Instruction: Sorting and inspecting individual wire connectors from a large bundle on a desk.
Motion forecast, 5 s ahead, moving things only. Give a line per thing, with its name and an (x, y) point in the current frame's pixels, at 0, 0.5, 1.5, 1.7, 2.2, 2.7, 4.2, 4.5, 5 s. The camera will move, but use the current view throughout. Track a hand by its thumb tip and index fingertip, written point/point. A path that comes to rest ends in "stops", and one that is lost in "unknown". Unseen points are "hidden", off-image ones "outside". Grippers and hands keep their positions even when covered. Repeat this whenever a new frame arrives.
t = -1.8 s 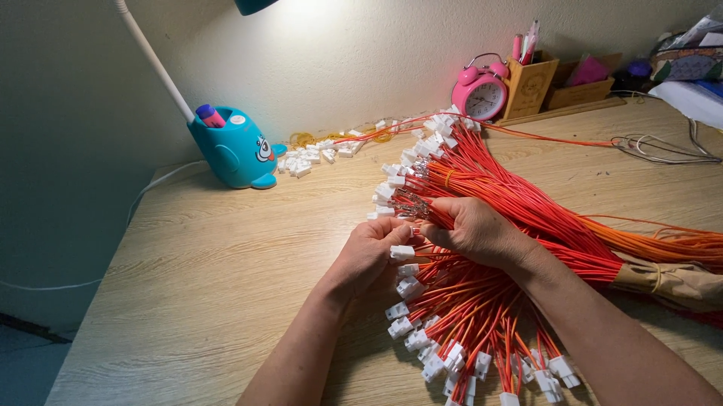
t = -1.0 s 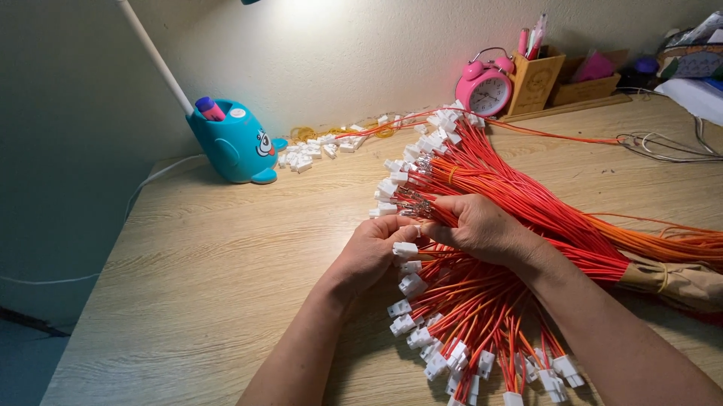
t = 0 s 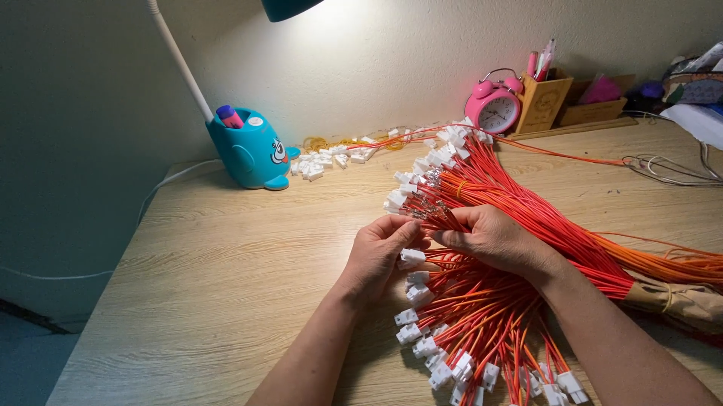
white wire connector: hidden hidden (388, 241) (384, 241) (392, 243) (407, 225) (412, 228) stops
left hand: (412, 223)/(422, 226) (413, 228)/(422, 225) (388, 244)/(385, 232) (387, 251)/(383, 236) (396, 249)/(381, 244) (400, 225)/(398, 218) (402, 226)/(404, 221) (403, 228)/(411, 220) (409, 231)/(417, 224)
right hand: (437, 236)/(427, 231) (440, 228)/(440, 240) (437, 227)/(435, 238) (438, 228)/(434, 237) (438, 229)/(436, 238) (439, 228)/(441, 237) (438, 230)/(439, 228) stops

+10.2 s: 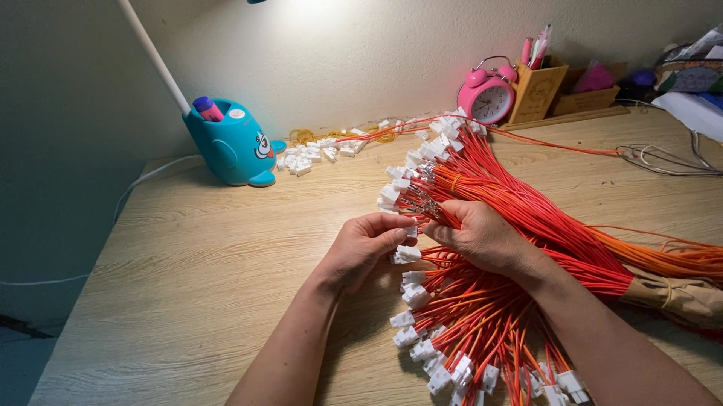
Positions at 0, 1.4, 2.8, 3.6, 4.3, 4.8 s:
white wire connector: (411, 230) (412, 231) (412, 234) (407, 252) stops
left hand: (404, 232)/(413, 222) (404, 232)/(413, 223) (405, 234)/(413, 225) (402, 217)/(409, 214) (401, 218)/(410, 217) (369, 195)/(374, 200)

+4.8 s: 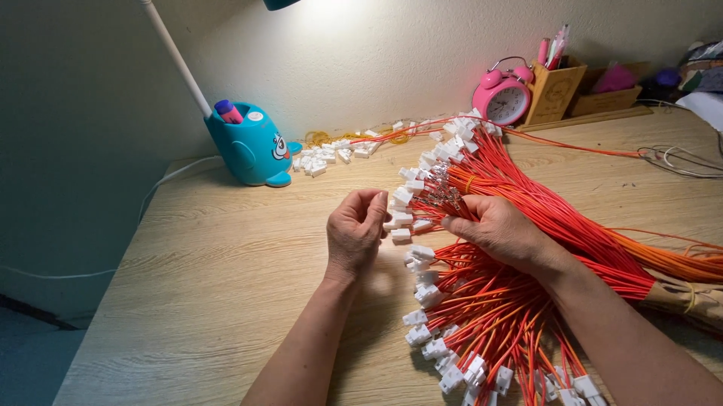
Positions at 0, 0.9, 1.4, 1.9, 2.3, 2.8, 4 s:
white wire connector: (400, 235) (404, 225) (412, 220) (412, 222) (418, 226) (428, 230) (421, 243)
left hand: (383, 195)/(388, 200) (403, 230)/(400, 222) (401, 215)/(412, 216) (401, 216)/(414, 216) (406, 217)/(420, 220) (419, 223)/(429, 224) (414, 219)/(417, 230)

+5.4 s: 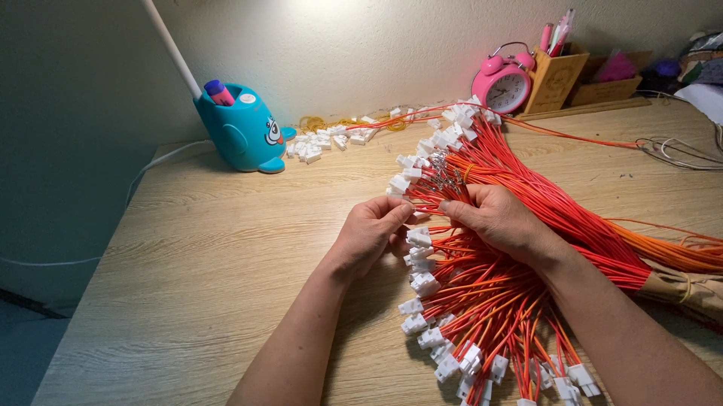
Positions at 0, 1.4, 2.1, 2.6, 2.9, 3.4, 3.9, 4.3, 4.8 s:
white wire connector: hidden hidden (400, 206) (414, 212) (411, 213) (414, 208) (409, 214) (409, 214) (414, 210)
left hand: (408, 204)/(413, 213) (406, 203)/(411, 212) (388, 189)/(393, 198) (414, 222)/(416, 216) (414, 223)/(415, 212) (410, 211)/(410, 209) (395, 192)/(370, 170) (402, 180)/(392, 175) (401, 203)/(405, 194)
right hand: (446, 205)/(449, 218) (441, 210)/(436, 216) (438, 214)/(433, 217) (443, 215)/(437, 214) (444, 216)/(437, 214) (443, 212)/(440, 216) (452, 209)/(449, 212) (455, 215)/(446, 219) (451, 210)/(441, 213)

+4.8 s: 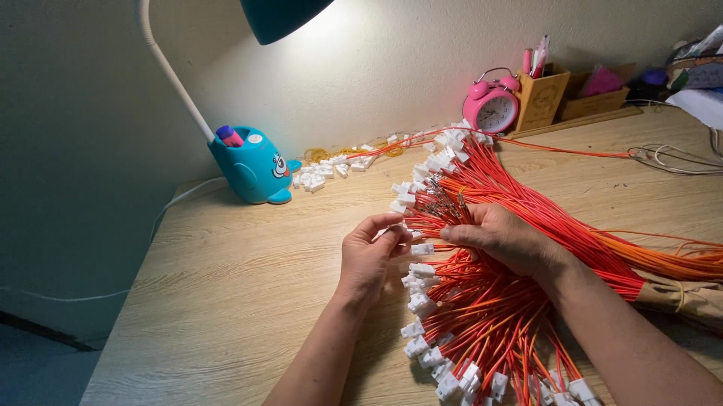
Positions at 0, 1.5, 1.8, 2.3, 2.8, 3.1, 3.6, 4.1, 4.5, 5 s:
left hand: (399, 227)/(403, 218) (397, 229)/(404, 215) (397, 228)/(403, 216) (397, 229)/(403, 215) (398, 230)/(409, 215) (399, 228)/(407, 216) (405, 233)/(410, 217) (406, 236)/(414, 219) (407, 237)/(413, 218) (414, 242)/(419, 223)

